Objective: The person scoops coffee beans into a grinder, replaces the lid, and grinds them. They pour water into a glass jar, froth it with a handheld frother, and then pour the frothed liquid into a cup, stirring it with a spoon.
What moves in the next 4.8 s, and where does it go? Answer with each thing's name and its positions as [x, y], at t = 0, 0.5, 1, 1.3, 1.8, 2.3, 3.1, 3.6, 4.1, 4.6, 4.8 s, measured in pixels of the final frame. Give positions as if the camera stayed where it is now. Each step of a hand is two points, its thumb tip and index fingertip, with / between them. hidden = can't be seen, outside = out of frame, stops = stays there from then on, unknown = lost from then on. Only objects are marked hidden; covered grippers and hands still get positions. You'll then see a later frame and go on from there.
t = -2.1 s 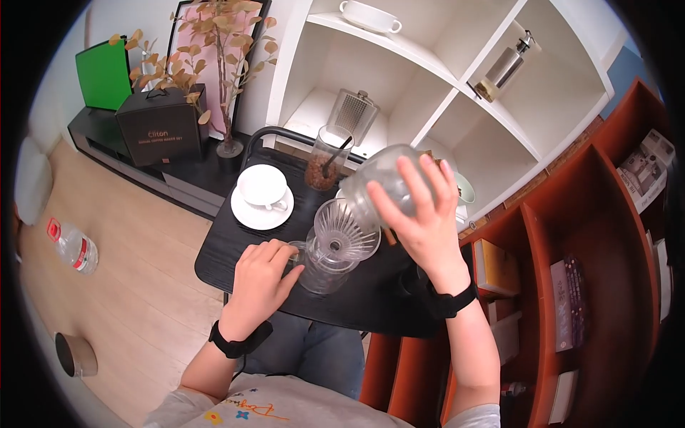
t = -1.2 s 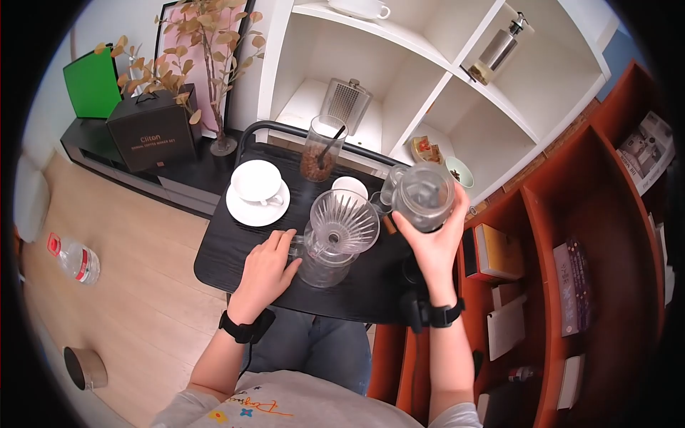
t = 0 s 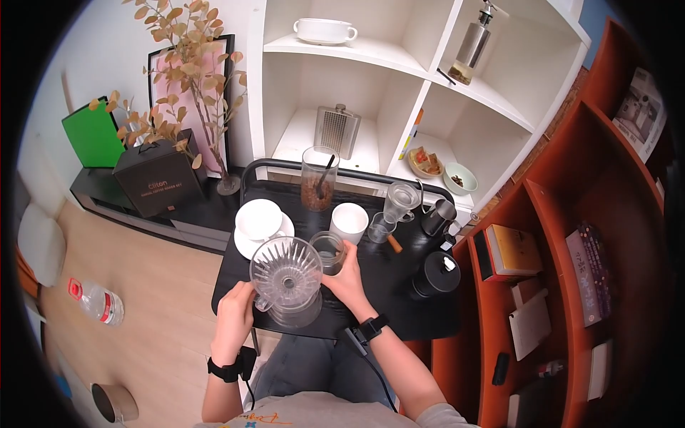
steel gooseneck kettle: [437, 218] [437, 218] [437, 218] [437, 218] [443, 225] [498, 244] [495, 292] [455, 300] [447, 296] [461, 314] [470, 306]
clear ribbed coffee dripper: [286, 272] [292, 274] [352, 280] [367, 276] [368, 271] [368, 271] [368, 276] [368, 277] [369, 271] stops
glass coffee server with handle: [294, 308] [300, 311] [341, 313] [350, 310] stops
left hand: [244, 302]/[257, 285] [249, 307]/[261, 290] [303, 300]/[308, 291] [321, 302]/[321, 292] [326, 301]/[324, 292] [323, 297]/[315, 287] [334, 295]/[331, 284] [328, 292]/[324, 281] stops
right hand: [312, 273]/[340, 242] [327, 276]/[348, 254] [483, 269]/[473, 277] [470, 231]/[467, 231] [458, 229]/[457, 236] [514, 253]/[514, 261] [544, 295]/[546, 313] [505, 302]/[510, 318] [501, 295]/[509, 314] [517, 314]/[524, 331] [523, 305]/[530, 323]

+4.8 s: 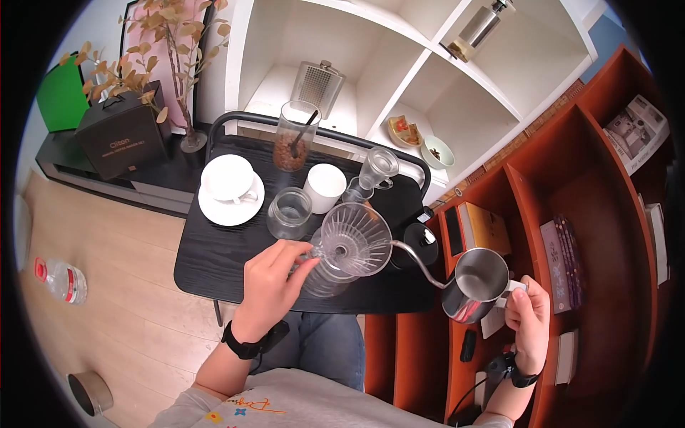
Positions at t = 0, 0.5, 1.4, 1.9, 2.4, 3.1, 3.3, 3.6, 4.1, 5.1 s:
steel gooseneck kettle: [475, 286] [447, 252] [471, 275] [451, 248] [455, 275] [460, 242] [450, 250] [463, 265] [464, 270] [491, 213]
right hand: [516, 287]/[520, 305] [495, 253]/[493, 270] [515, 277]/[520, 295] [497, 249]/[503, 267] [502, 278]/[513, 291] [503, 243]/[510, 262] [494, 253]/[504, 269] [501, 268]/[510, 284] [507, 279]/[507, 294] [511, 224]/[507, 237]

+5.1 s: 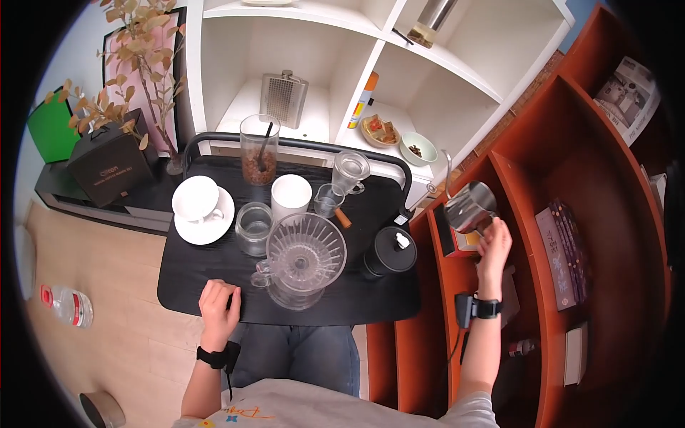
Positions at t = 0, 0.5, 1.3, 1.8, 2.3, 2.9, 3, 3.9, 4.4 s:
steel gooseneck kettle: [470, 208] [404, 193] [393, 192] stops
clear ribbed coffee dripper: [305, 253] [305, 253] [305, 253] [305, 253] [304, 252] [341, 138] [350, 129] [367, 147] [366, 146]
left hand: [238, 290]/[235, 292] [245, 291]/[239, 285] [241, 291]/[237, 280] [281, 292]/[254, 240] [315, 290]/[291, 212] [358, 172]/[334, 99] [368, 156]/[345, 92] [375, 166]/[365, 114] [266, 245]/[267, 239]
right hand: [497, 217]/[493, 232] [426, 199]/[424, 207] [436, 220]/[444, 212] [344, 296]/[342, 292] [344, 288]/[343, 285] [344, 289]/[344, 287] [344, 289]/[344, 287] [345, 288]/[346, 286] [344, 280]/[342, 279]

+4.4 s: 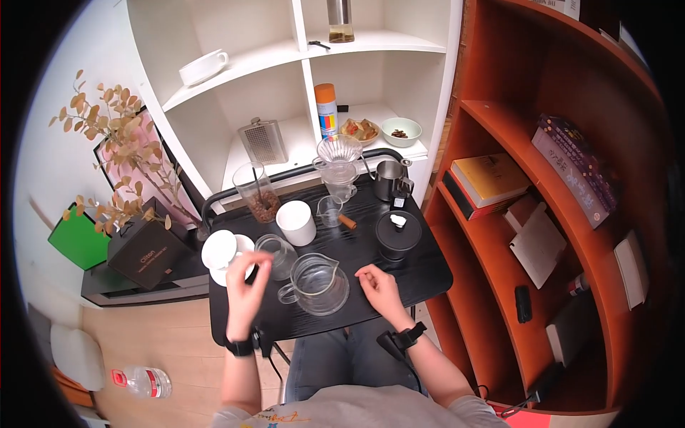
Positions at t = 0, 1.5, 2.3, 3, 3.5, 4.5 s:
black handheld milk frother: [400, 198] [437, 190] [327, 277] [313, 271] [326, 260] [333, 250]
left hand: [270, 264]/[270, 259] [276, 315]/[275, 312] [279, 319]/[277, 315] [280, 303]/[275, 290] [305, 278]/[303, 288] [302, 270]/[306, 285]
right hand: [362, 275]/[360, 275] [430, 192]/[433, 180] [335, 284]/[328, 269] [293, 285]/[298, 275] [313, 264]/[322, 252] [319, 252]/[329, 246]

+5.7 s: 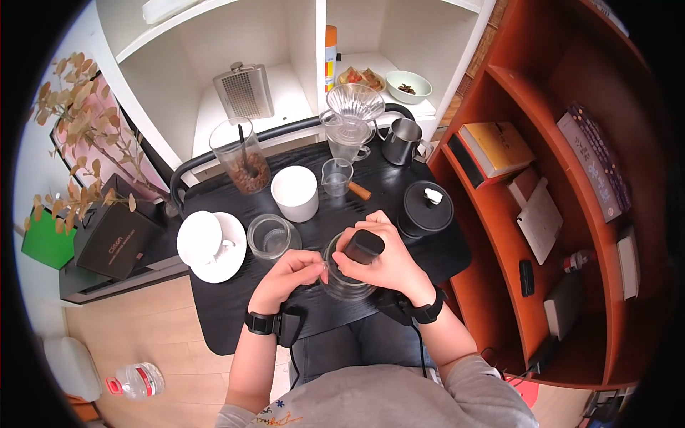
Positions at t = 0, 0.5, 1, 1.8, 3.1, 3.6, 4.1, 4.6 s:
black handheld milk frother: [364, 246] [354, 248] [357, 247] [359, 253] [352, 254] [361, 248] [358, 264] [363, 252]
right hand: [336, 256]/[351, 252] [339, 251]/[349, 239] [334, 251]/[344, 240] [338, 252]/[348, 246] [333, 259]/[348, 244] [341, 259]/[358, 250] [338, 274]/[346, 246] [346, 264]/[355, 220]

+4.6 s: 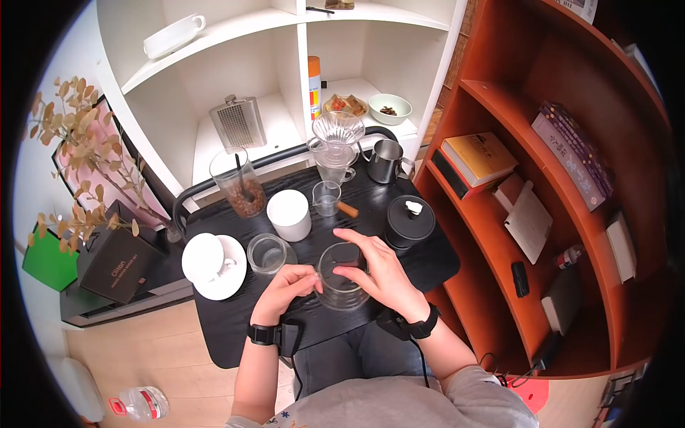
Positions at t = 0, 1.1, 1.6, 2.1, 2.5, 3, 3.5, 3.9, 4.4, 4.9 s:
black handheld milk frother: [349, 259] [352, 254] [343, 258] [348, 245] [336, 244] [345, 251] [332, 254] [343, 255] [338, 262] [334, 253]
right hand: [336, 272]/[340, 231] [328, 264]/[358, 244] [329, 264]/[343, 239] [335, 255]/[354, 229] [335, 265]/[332, 220] [334, 259]/[346, 244] [329, 262]/[325, 234] [331, 265]/[349, 245] [328, 266]/[327, 240] [326, 268]/[338, 230]

